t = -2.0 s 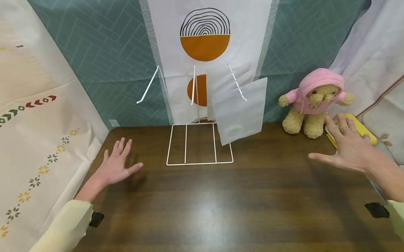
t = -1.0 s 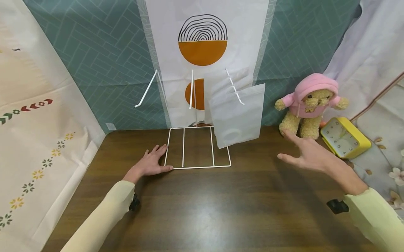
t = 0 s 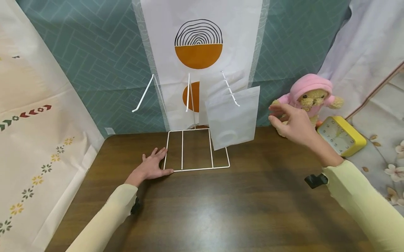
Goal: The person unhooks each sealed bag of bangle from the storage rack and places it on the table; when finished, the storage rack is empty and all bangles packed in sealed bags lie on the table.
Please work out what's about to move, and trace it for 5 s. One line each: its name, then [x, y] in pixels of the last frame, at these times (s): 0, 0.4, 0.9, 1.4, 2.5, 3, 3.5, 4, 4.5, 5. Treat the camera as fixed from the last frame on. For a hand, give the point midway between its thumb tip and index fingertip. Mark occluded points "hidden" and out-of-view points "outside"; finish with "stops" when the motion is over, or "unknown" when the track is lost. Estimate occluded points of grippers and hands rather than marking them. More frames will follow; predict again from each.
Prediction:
sealed bag with white bangle: [234, 118] [234, 118] [233, 119] [234, 120] [237, 126] [242, 130] [245, 133] [262, 132] [290, 133] [289, 147]
right hand: [269, 113] [262, 93] [255, 90] [252, 92] [253, 95] [256, 99] [261, 101] [282, 98] [315, 104] [311, 123]

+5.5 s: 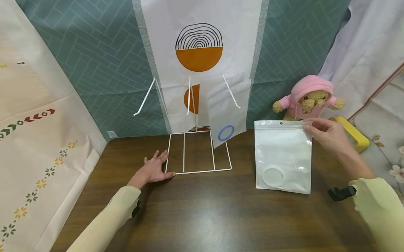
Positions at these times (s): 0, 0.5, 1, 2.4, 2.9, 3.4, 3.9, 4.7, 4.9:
sealed bag with white bangle: [283, 156] [276, 162] [271, 163] [265, 161] stops
right hand: [302, 125] [285, 131] [279, 132] [277, 126] [286, 123] [275, 117] [264, 108] [260, 91] [257, 88]

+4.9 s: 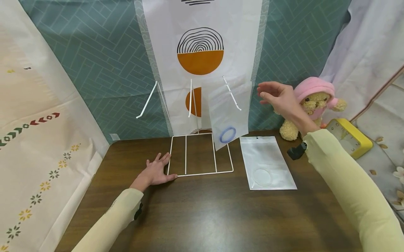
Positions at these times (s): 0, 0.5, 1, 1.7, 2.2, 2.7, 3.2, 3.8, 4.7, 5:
sealed bag with blue bangle: [230, 115] [230, 115] [230, 115] [230, 117] [231, 119] [233, 120] [235, 124] [239, 129] [245, 135] [245, 135]
right hand: [258, 90] [253, 85] [249, 84] [246, 88] [246, 91] [247, 91] [249, 93] [253, 98] [259, 102] [261, 102]

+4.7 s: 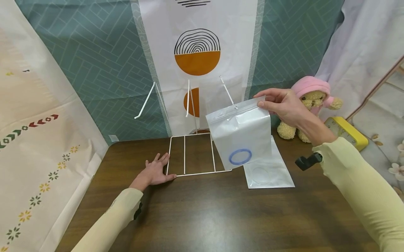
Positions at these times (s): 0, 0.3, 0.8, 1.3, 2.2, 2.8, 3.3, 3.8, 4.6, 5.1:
sealed bag with blue bangle: [242, 134] [242, 134] [255, 139] [267, 151] [291, 202] [285, 216] [285, 224] [286, 224] [284, 222] [284, 222]
right hand: [256, 101] [257, 101] [273, 107] [288, 123] [314, 171] [299, 174] [294, 187] [294, 189] [289, 192] [284, 177]

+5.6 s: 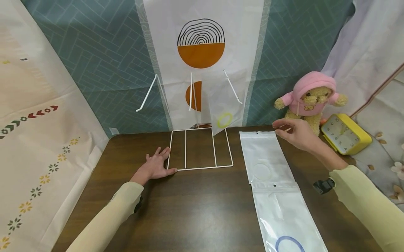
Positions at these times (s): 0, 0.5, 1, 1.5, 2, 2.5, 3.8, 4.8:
right hand: [273, 129] [262, 95] [254, 80] [248, 72] [246, 71] [244, 71] [243, 79] [242, 78]

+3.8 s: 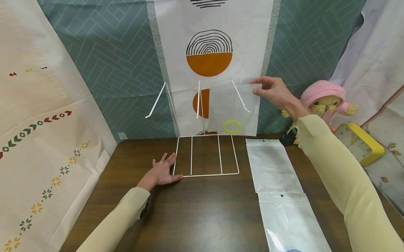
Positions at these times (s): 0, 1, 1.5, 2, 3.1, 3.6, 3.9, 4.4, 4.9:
sealed bag with yellow bangle: [234, 108] [236, 111] [238, 115] [241, 121] [247, 132] [249, 136] [250, 138] [253, 141] [251, 168]
right hand: [250, 87] [249, 86] [251, 88] [254, 91] [261, 102] [263, 107] [265, 109] [270, 113] [268, 141]

